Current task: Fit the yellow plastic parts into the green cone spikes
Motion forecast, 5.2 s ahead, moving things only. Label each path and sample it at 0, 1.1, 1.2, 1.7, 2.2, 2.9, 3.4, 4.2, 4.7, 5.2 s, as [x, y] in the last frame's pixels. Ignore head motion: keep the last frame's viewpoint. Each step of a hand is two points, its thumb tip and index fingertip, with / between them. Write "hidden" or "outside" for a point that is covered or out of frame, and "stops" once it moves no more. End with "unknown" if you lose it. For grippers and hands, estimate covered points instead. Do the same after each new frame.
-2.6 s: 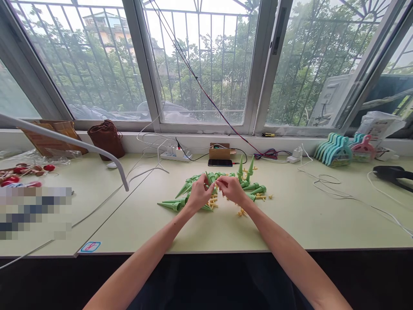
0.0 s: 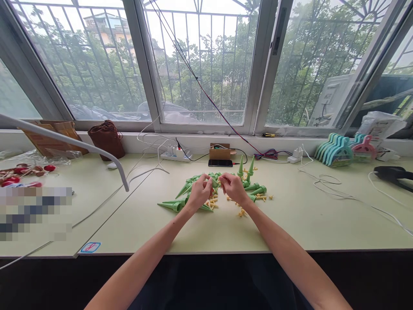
left hand: [214, 180]/[213, 182] [218, 183]/[214, 179] [219, 183]/[214, 179] [219, 184]/[214, 180] [218, 181]/[214, 179] [212, 176]/[211, 183] [213, 176]/[212, 183] [216, 178]/[213, 180] [219, 181]/[215, 178] [219, 186]/[216, 179]

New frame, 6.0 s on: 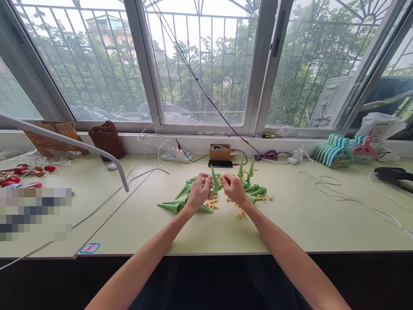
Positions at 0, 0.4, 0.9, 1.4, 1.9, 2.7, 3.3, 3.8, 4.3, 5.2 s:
green cone spike: [215, 181] [213, 183] [213, 183] [214, 184] [216, 187] [218, 192] stops
left hand: [212, 177]/[211, 179] [212, 178]/[215, 185] [214, 178]/[214, 185] [218, 179]/[214, 182] [220, 183]/[214, 181] [220, 186]/[214, 183] stops

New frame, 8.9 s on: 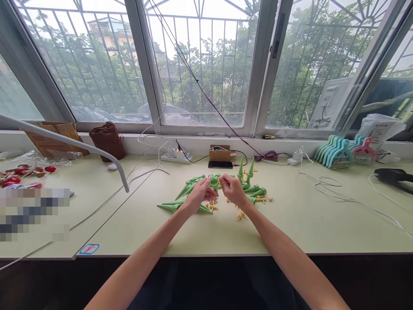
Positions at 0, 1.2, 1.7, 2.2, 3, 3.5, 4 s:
green cone spike: [214, 183] [214, 180] [215, 180] [213, 183] [214, 184] [218, 189] [217, 192]
left hand: [213, 177]/[213, 184] [219, 190]/[219, 181] [220, 186]/[215, 174] [212, 178]/[213, 186] [215, 180]/[214, 184] [218, 185]/[214, 181] [219, 189]/[215, 181]

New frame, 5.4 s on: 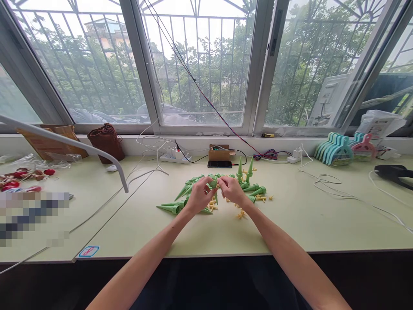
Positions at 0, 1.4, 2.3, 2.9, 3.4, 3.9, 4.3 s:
left hand: [218, 188]/[215, 185] [211, 178]/[212, 186] stops

